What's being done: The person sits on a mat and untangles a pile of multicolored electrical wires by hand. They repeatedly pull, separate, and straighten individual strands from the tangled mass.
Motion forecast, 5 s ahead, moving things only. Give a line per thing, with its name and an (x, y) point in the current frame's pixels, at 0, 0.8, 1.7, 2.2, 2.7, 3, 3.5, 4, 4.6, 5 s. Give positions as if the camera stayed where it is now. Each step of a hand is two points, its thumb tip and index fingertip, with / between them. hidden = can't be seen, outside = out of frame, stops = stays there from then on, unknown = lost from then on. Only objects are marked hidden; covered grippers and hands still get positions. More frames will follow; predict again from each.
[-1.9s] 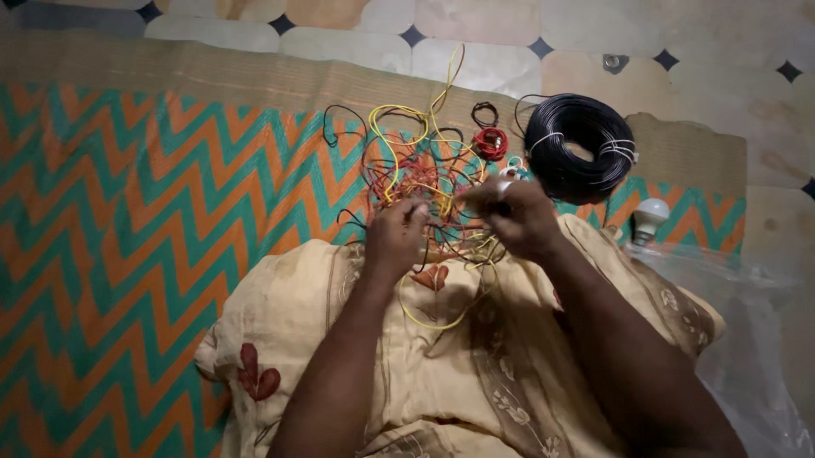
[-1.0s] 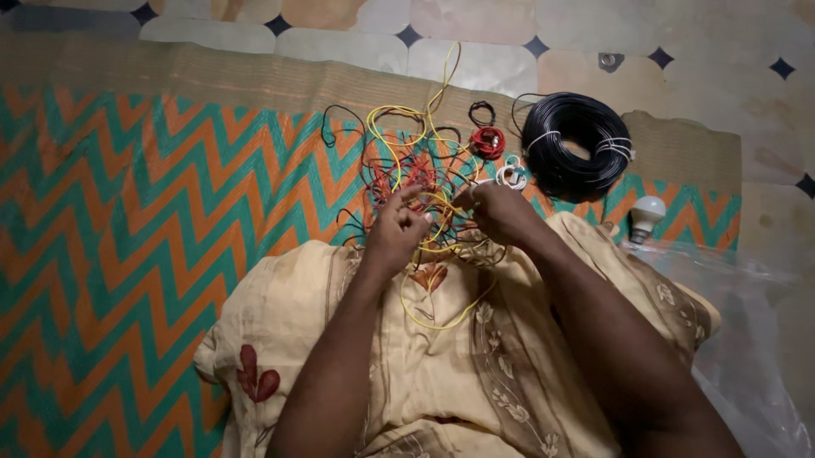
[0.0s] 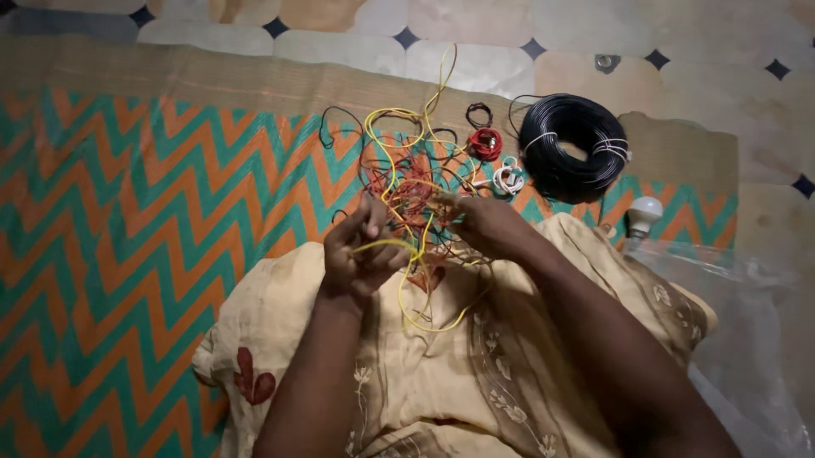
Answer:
left hand: (358, 201)/(366, 232) (374, 200)/(393, 199) (427, 219)/(440, 218) (403, 203)/(413, 205) (429, 236)/(423, 193) (428, 232)/(429, 200) (423, 212)/(421, 206) (394, 201)/(419, 213) (426, 226)/(427, 204) (425, 219)/(426, 204)
right hand: (451, 228)/(437, 200) (456, 188)/(452, 199) (520, 163)/(505, 175) (426, 229)/(424, 221) (434, 207)/(431, 201) (479, 205)/(472, 201) (440, 224)/(434, 209) (417, 228)/(411, 209) (442, 200)/(435, 210) (486, 192)/(476, 212)

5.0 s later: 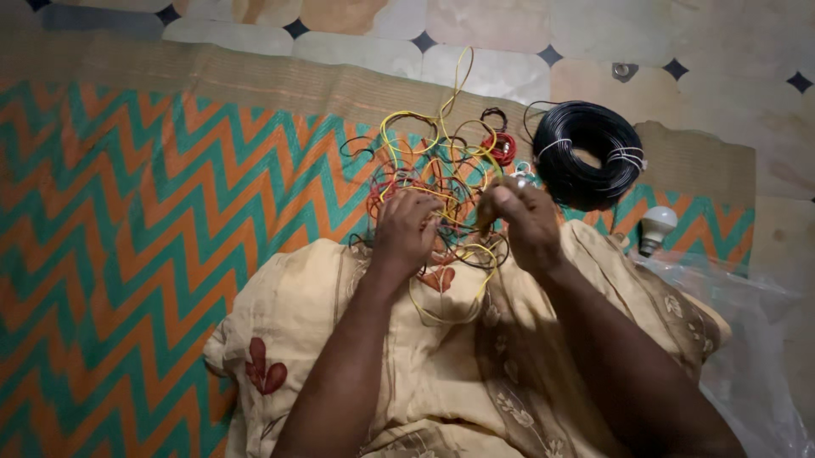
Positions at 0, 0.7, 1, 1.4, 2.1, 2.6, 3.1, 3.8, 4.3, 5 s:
left hand: (438, 219)/(440, 205) (434, 218)/(442, 207) (430, 223)/(439, 209) (435, 218)/(436, 205) (429, 202)/(427, 203) (435, 213)/(432, 215) (435, 226)/(434, 217) (430, 219)/(422, 217) (440, 215)/(439, 202) (446, 233)/(445, 208)
right hand: (502, 193)/(491, 214) (448, 238)/(443, 223) (446, 227)/(439, 220) (454, 219)/(457, 210) (483, 194)/(482, 187) (443, 216)/(444, 184) (449, 216)/(443, 213) (463, 253)/(459, 252) (516, 171)/(496, 179) (476, 201)/(468, 199)

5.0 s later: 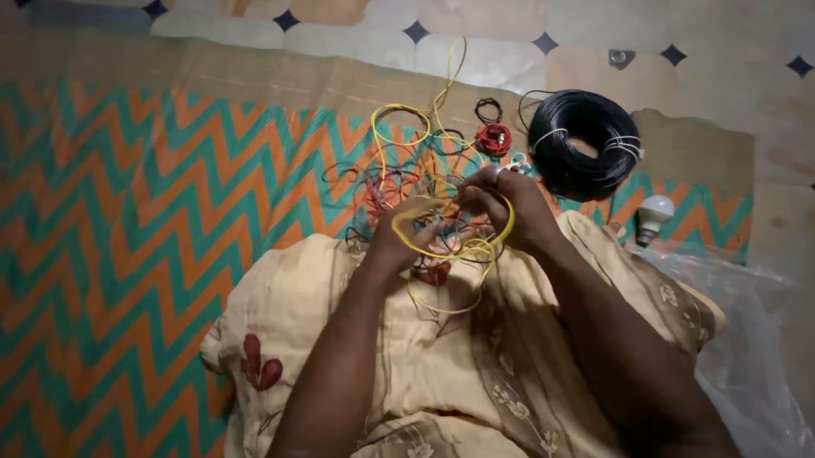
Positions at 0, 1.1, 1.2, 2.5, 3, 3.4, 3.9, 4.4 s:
left hand: (441, 228)/(440, 203) (435, 206)/(435, 198) (433, 224)/(437, 213) (421, 204)/(419, 191) (427, 222)/(436, 205) (431, 214)/(436, 204) (426, 226)/(434, 205) (430, 230)/(431, 204)
right hand: (469, 195)/(462, 194) (481, 190)/(471, 193) (485, 198)/(469, 202) (444, 204)/(446, 201) (441, 210)/(439, 212) (456, 197)/(458, 201) (440, 213)/(440, 212) (447, 217)/(448, 212)

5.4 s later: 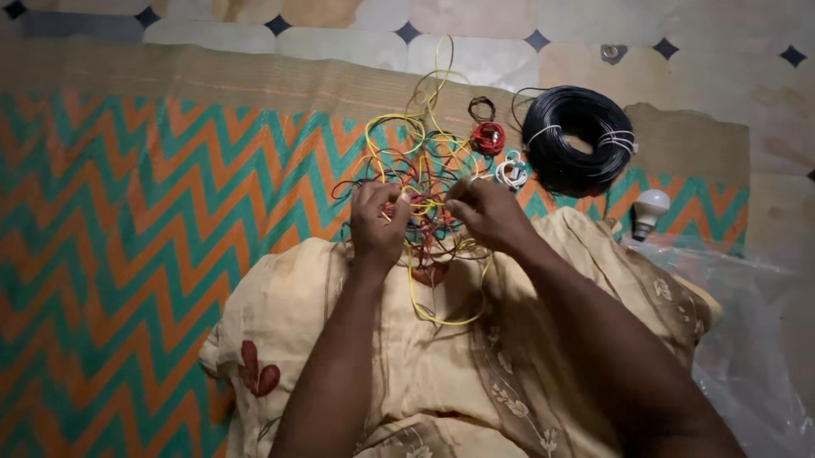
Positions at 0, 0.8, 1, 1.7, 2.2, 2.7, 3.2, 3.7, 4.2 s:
left hand: (403, 197)/(398, 198) (383, 187)/(389, 201) (383, 188)/(391, 195) (416, 209)/(424, 184) (436, 221)/(435, 206) (415, 200)/(417, 200) (367, 187)/(385, 195) (361, 181)/(376, 183) (435, 215)/(440, 190)
right hand: (450, 205)/(451, 203) (438, 197)/(443, 196) (437, 195)/(449, 203) (433, 209)/(439, 208) (478, 177)/(471, 182) (432, 217)/(428, 207) (437, 218)/(435, 208) (428, 237)/(423, 221) (450, 185)/(448, 203)

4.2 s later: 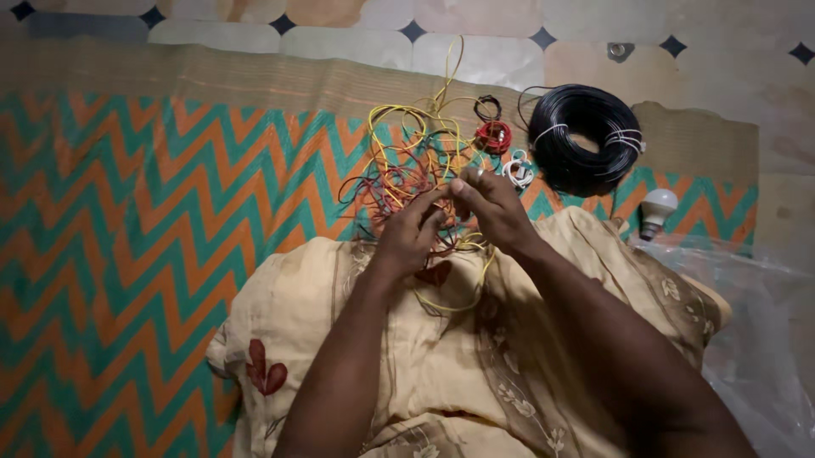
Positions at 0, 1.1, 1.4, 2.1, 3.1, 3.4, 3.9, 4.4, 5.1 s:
left hand: (441, 213)/(446, 187) (368, 193)/(381, 206) (386, 194)/(400, 200) (419, 208)/(419, 187) (434, 211)/(430, 203) (427, 211)/(419, 203) (431, 205)/(426, 206) (422, 200)/(419, 198) (416, 207)/(423, 205)
right hand: (457, 182)/(454, 201) (442, 215)/(435, 197) (440, 217)/(437, 190) (451, 194)/(444, 186) (451, 187)/(446, 197) (450, 189)/(437, 197) (430, 211)/(419, 195) (428, 216)/(426, 196) (426, 223)/(427, 198)

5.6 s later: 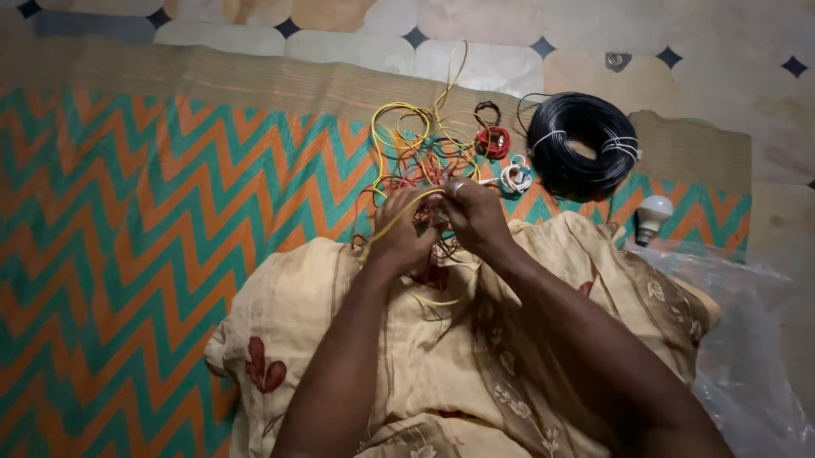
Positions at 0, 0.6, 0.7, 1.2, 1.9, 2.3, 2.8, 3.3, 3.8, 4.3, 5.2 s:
left hand: (435, 226)/(434, 186) (425, 214)/(412, 199) (419, 215)/(415, 212) (420, 206)/(416, 200) (422, 221)/(419, 212) (427, 214)/(420, 213) (426, 208)/(420, 201) (423, 219)/(418, 194) (410, 209)/(407, 202) (417, 196)/(420, 200) (423, 222)/(429, 230)
right hand: (440, 200)/(437, 198) (442, 223)/(428, 207) (455, 208)/(440, 187) (458, 209)/(457, 203) (465, 204)/(460, 203) (446, 224)/(451, 213) (440, 212)/(436, 197) (445, 204)/(446, 195) (456, 193)/(459, 199) (437, 232)/(441, 198) (446, 194)/(443, 181)

